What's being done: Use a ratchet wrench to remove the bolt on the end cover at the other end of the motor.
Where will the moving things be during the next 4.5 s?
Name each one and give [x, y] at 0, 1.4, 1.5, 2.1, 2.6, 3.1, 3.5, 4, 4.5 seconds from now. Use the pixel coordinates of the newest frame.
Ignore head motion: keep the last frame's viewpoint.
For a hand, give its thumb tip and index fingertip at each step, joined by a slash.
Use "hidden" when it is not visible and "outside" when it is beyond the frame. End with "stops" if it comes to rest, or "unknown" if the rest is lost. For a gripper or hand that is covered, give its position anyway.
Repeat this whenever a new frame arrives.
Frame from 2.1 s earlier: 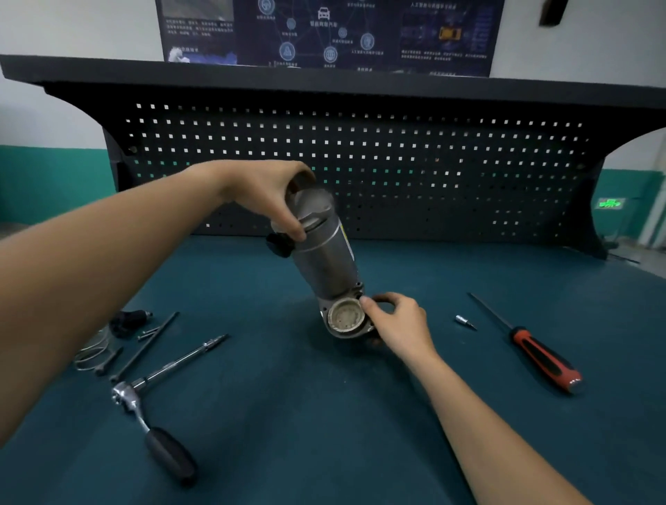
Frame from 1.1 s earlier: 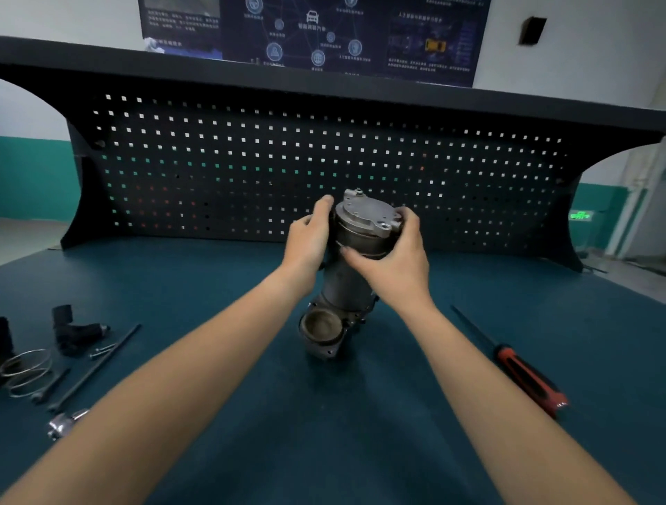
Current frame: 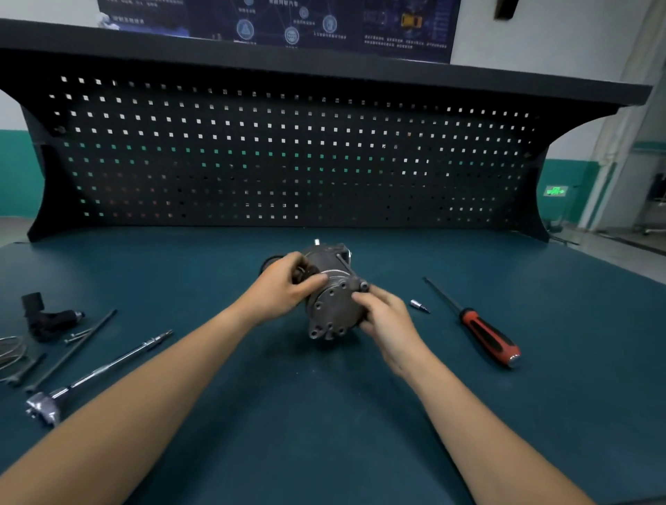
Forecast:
gray cylindrical motor assembly: [329, 288] [305, 295] stops
black-handled ratchet wrench with extension: [47, 410] [131, 388] [111, 374] [232, 431] [267, 421] [291, 403] [304, 402] [272, 390] [252, 397]
left hand: [325, 274]/[312, 276] [172, 388]/[158, 376] [148, 328]/[146, 335] [103, 336]/[164, 374] [183, 339]/[235, 376] [305, 291]/[332, 312] [334, 311]/[330, 341] [199, 264]/[256, 326] [104, 340]/[174, 357]
right hand: [350, 298]/[339, 293] [313, 337]/[323, 307] [319, 332]/[328, 309] [312, 329]/[307, 332] [317, 314]/[312, 314] [320, 305]/[307, 314] [319, 305]/[296, 317] [315, 311]/[303, 319] [311, 309]/[306, 323]

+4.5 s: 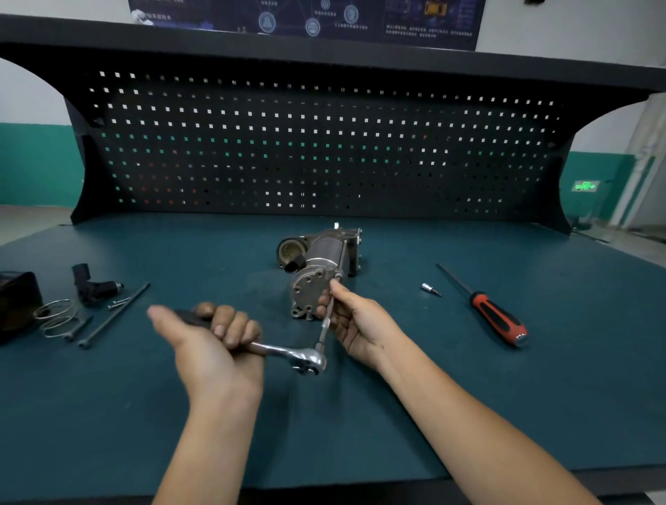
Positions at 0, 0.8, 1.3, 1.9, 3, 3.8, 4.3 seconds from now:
black-handled ratchet wrench with extension: [273, 350] [289, 353] [284, 352] [325, 335] [301, 335] [350, 357] [286, 312]
left hand: [149, 294]/[207, 310] [172, 279]/[238, 322] [223, 266]/[266, 322] [342, 293]/[353, 271] [297, 286]/[304, 272] [383, 360]/[371, 336] [271, 263]/[296, 294]

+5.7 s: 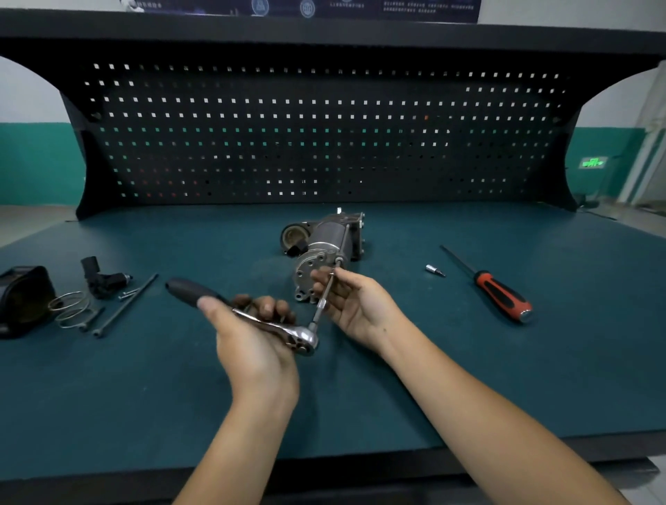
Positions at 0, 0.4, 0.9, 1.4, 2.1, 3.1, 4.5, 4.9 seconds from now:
black-handled ratchet wrench with extension: [265, 324] [366, 344] [271, 315] [291, 312] [338, 314] [291, 328] [292, 314] [365, 340]
left hand: [199, 292]/[244, 299] [399, 354]/[371, 328] [254, 281]/[274, 294] [290, 275]/[298, 279] [350, 312]/[350, 303] [307, 307]/[302, 308] [299, 282]/[299, 286] [369, 330]/[385, 327]

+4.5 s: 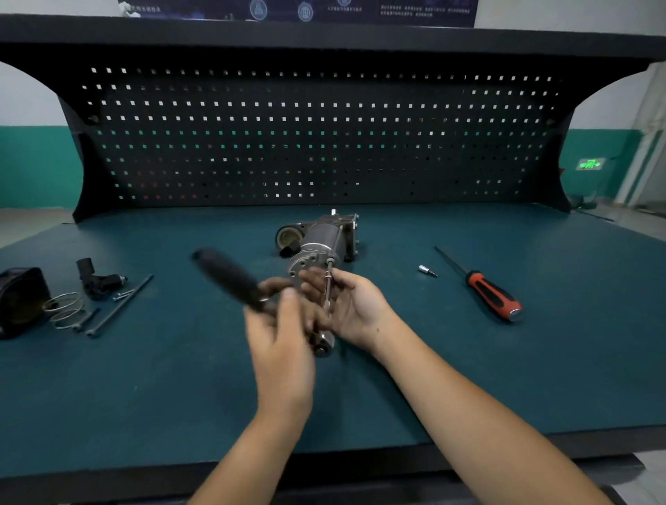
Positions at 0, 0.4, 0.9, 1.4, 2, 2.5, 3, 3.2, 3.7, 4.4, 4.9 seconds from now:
black-handled ratchet wrench with extension: [281, 312] [353, 338] [267, 335] [331, 315] [339, 336] [265, 351] [327, 333] [260, 332] [338, 364] [351, 363] [287, 302]
left hand: [288, 281]/[288, 285] [356, 329]/[373, 326] [262, 302]/[261, 298] [347, 311]/[357, 294] [342, 329]/[355, 321] [262, 319]/[257, 332] [338, 324]/[351, 319] [267, 309]/[260, 307] [333, 370]/[338, 369] [347, 356]/[348, 351] [316, 292]/[318, 287]

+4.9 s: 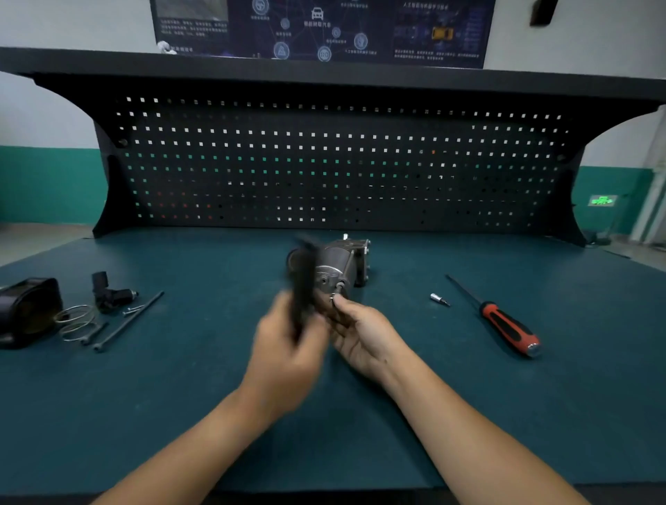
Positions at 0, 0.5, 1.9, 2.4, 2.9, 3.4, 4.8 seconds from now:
black-handled ratchet wrench with extension: [299, 323] [257, 337] [310, 341] [244, 310] [264, 327] [290, 371] [235, 318]
left hand: [328, 313]/[330, 309] [251, 301]/[250, 305] [315, 347]/[336, 324] [261, 306]/[264, 304] [277, 324]/[279, 314] [290, 362]/[305, 355] [256, 303]/[258, 296]
right hand: [327, 297]/[317, 300] [330, 297]/[316, 297] [325, 297]/[303, 302] [302, 290]/[290, 289] [298, 284]/[288, 292] [292, 288]/[287, 297] [294, 290]/[285, 296]

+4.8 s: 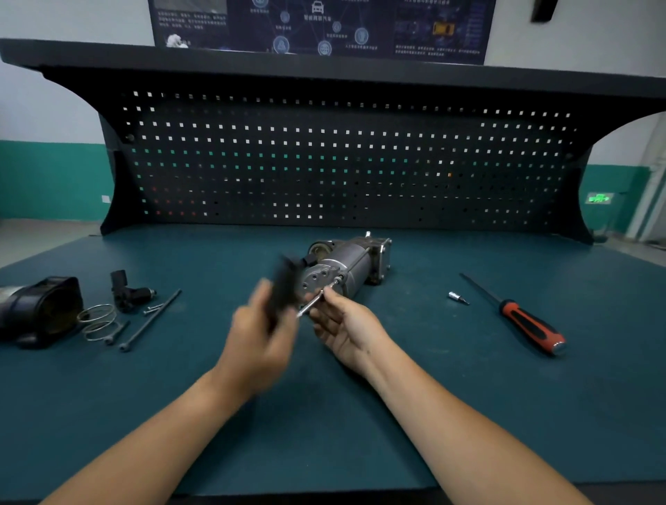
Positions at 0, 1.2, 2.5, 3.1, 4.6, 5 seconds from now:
black-handled ratchet wrench with extension: [274, 318] [230, 319] [265, 317] [312, 360] [323, 377] [240, 306]
left hand: [294, 303]/[296, 296] [234, 292]/[226, 291] [286, 297]/[292, 289] [319, 350]/[338, 336] [322, 359]/[345, 346] [244, 273]/[244, 268]

